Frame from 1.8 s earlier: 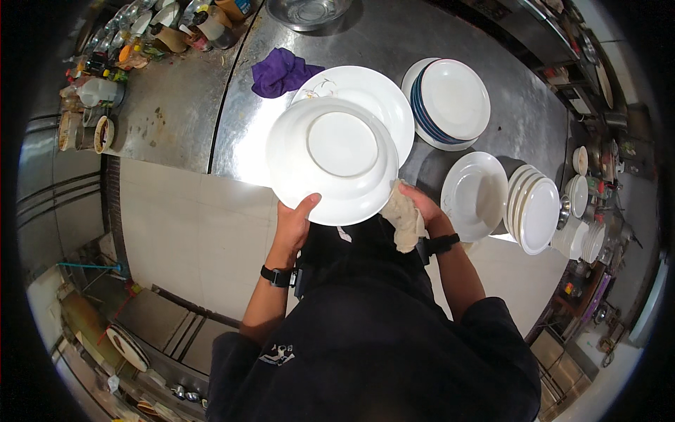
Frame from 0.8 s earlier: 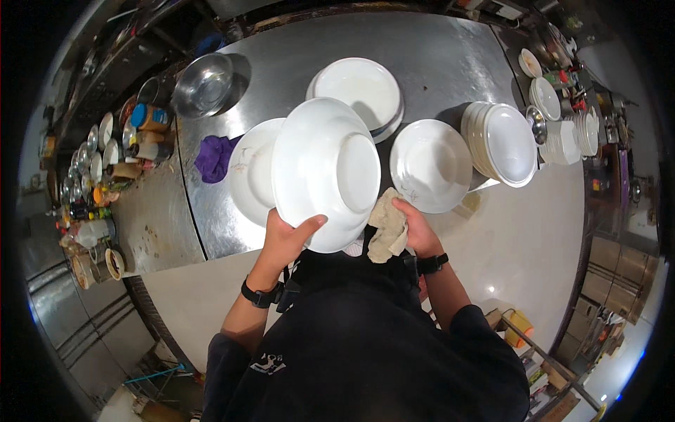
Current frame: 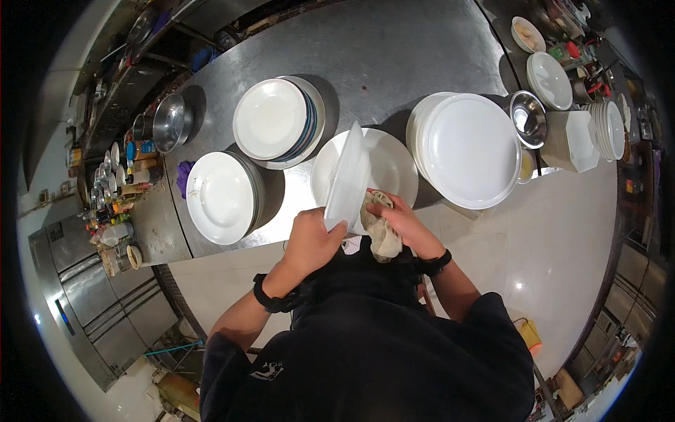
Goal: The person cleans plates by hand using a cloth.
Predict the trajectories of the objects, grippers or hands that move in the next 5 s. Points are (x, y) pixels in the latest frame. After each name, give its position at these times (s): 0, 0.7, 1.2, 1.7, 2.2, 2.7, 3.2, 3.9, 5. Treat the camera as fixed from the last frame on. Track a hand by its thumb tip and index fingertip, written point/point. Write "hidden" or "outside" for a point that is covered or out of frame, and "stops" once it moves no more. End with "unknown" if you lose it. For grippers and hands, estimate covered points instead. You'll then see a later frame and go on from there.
white plate with floral motif: (349, 179) (362, 189) (365, 185) (364, 177) (364, 176) (353, 180) stops
beige wiping cloth: (381, 226) (397, 238) (414, 244) (419, 229) (433, 225) (420, 220) (265, 198) (251, 215) (273, 207)
left hand: (344, 224)/(337, 222) (371, 241)/(373, 222) (373, 232)/(377, 217) (372, 223)/(375, 208) (380, 231)/(376, 203) (292, 231)/(277, 213) (220, 219)/(204, 216) (223, 212)/(211, 200) (221, 213)/(209, 200)
right hand: (367, 207)/(361, 195) (392, 196)/(381, 194) (404, 226)/(398, 211) (406, 202)/(405, 202) (407, 206)/(411, 200) (432, 206)/(428, 172) (259, 199)/(256, 177) (255, 215)/(245, 210) (272, 212)/(274, 203)

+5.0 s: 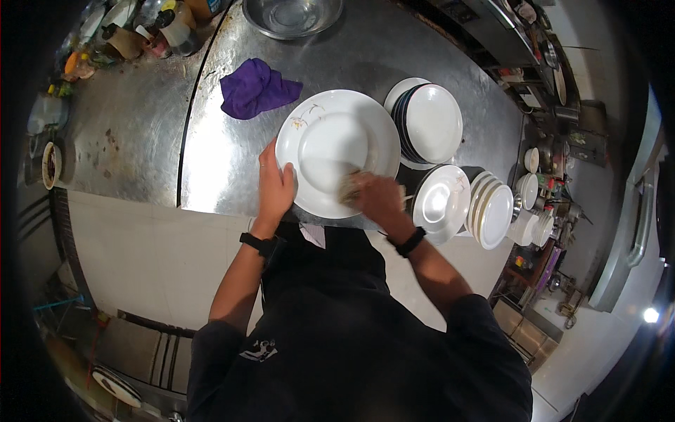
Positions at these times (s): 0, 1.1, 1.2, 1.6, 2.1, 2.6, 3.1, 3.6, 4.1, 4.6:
beige wiping cloth: (353, 190) (300, 154) (325, 146) (306, 168) (297, 203) (329, 209) (363, 194) (363, 169) (373, 160) (363, 187)
left hand: (287, 166)/(273, 139) (278, 163)/(267, 136) (279, 166)/(268, 138) (279, 164)/(269, 137) (280, 158)/(269, 133) (275, 159)/(262, 138) (312, 215)/(317, 190) (309, 216)/(317, 188) (314, 216)/(318, 187) (334, 218)/(344, 190)
right hand: (353, 195)/(355, 186) (306, 169)/(307, 137) (331, 162)/(335, 132) (317, 179)/(307, 151) (312, 214)/(295, 193) (329, 219)/(325, 195) (361, 204)/(361, 179) (369, 180)/(365, 167) (374, 168)/(373, 154) (362, 197)/(367, 181)

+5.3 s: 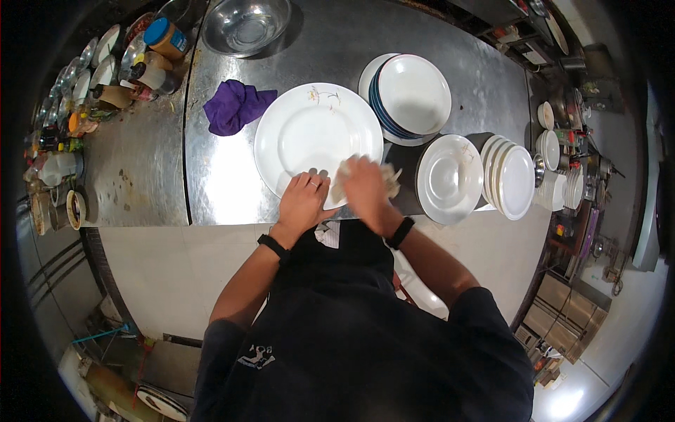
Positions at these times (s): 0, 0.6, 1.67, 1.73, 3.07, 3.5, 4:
beige wiping cloth: (348, 181) (333, 189) (341, 180) (356, 167) (323, 171) (347, 154) (347, 158)
left hand: (333, 208)/(326, 180) (326, 209)/(319, 181) (324, 208)/(322, 181) (327, 211)/(323, 182) (320, 215)/(320, 192) (328, 210)/(319, 181) (313, 214)/(312, 184)
right hand: (343, 180)/(342, 173) (329, 191)/(326, 182) (344, 180)/(343, 172) (352, 170)/(349, 160) (333, 181)/(328, 165) (357, 161)/(346, 150) (356, 160)/(353, 152)

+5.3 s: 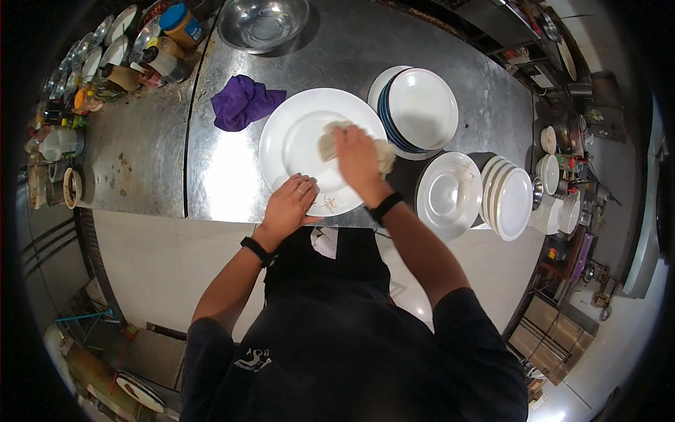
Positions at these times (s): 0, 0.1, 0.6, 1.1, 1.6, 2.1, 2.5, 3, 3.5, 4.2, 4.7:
white plate with floral motif: (323, 152) (320, 152) (323, 152) (320, 151) (320, 151) (319, 159) (358, 155) (446, 190) (447, 207) (445, 215) (442, 218)
beige wiping cloth: (337, 142) (309, 164) (294, 161) (385, 167) (376, 181) (375, 194) (401, 205) (428, 216) (430, 230) hidden hidden
left hand: (317, 217)/(315, 188) (313, 221)/(311, 191) (315, 221)/(315, 203) (278, 190)/(272, 175) (268, 159)/(253, 159) (267, 166)/(255, 167) (303, 167)/(285, 136) (426, 212)/(446, 190) (440, 223)/(463, 215) (433, 242)/(458, 240) (429, 239)/(456, 232)
right hand: (341, 145)/(338, 133) (317, 171)/(309, 158) (301, 165)/(289, 153) (389, 171)/(396, 168) (369, 165)/(376, 169) (369, 184)/(369, 180) (401, 194)/(396, 187) (434, 198)/(429, 196) (443, 185)/(436, 177) (451, 198)/(441, 189) (456, 197)/(451, 184)

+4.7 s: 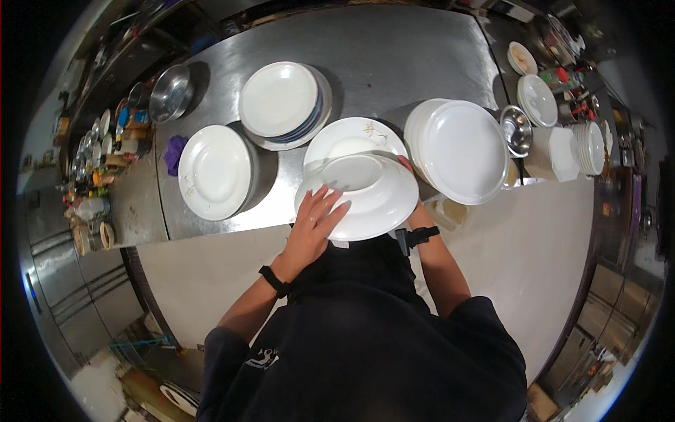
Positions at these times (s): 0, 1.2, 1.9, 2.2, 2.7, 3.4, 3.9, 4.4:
white plate with floral motif: (356, 197) (351, 176) (350, 173) (351, 172) (359, 168) (360, 168) (360, 167) (363, 161)
beige wiping cloth: hidden (399, 176) (393, 183) (401, 190) (447, 224) (438, 192) (432, 207) (422, 217)
stack of plain white platters: (460, 152) (460, 152) (460, 152) (460, 152) (461, 154) (455, 122) (449, 112) (449, 112)
left hand: (326, 223)/(350, 209) (311, 169)/(310, 175) (305, 162)/(303, 170) (305, 161)/(302, 171) (309, 159)/(299, 167) (309, 165)/(298, 170) (317, 161)/(312, 168) (323, 160)/(320, 167)
right hand: (400, 169)/(394, 157) (396, 159)/(405, 163) (390, 166)/(400, 168) (401, 181)/(411, 184) (476, 199)/(461, 192) (458, 158)/(445, 158) (451, 182)/(434, 183) (435, 187)/(423, 191)

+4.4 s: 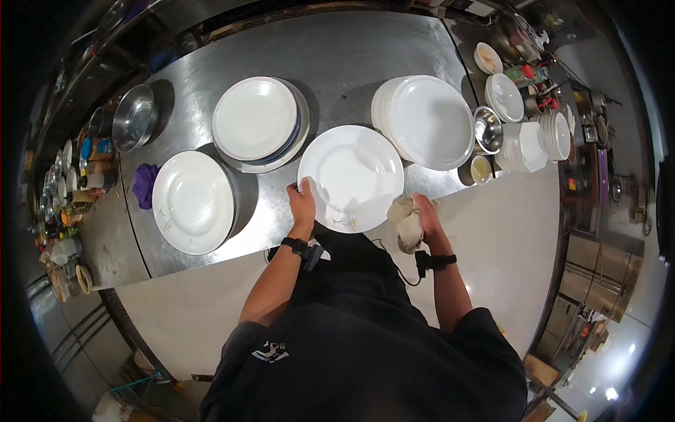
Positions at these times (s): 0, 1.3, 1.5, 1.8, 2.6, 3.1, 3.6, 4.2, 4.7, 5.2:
beige wiping cloth: (406, 223) (208, 219) (212, 199) (218, 218) (204, 194) (195, 206) (203, 226) (222, 204) (245, 212) (237, 194)
left hand: (302, 178)/(298, 185) (190, 225)/(178, 212) (191, 224)/(179, 211) (192, 224)/(180, 211) (189, 223)/(177, 209) (186, 223)/(176, 208) (185, 222)/(175, 207) (185, 222)/(175, 207) (185, 222)/(174, 208) (216, 232)/(219, 222)
right hand: (416, 192)/(404, 197) (217, 227)/(202, 216) (219, 203)/(212, 194) (221, 222)/(219, 215) (210, 195)/(207, 189) (199, 203)/(196, 196) (208, 227)/(209, 221) (232, 213)/(224, 203) (251, 209)/(249, 207) (245, 203)/(237, 189)

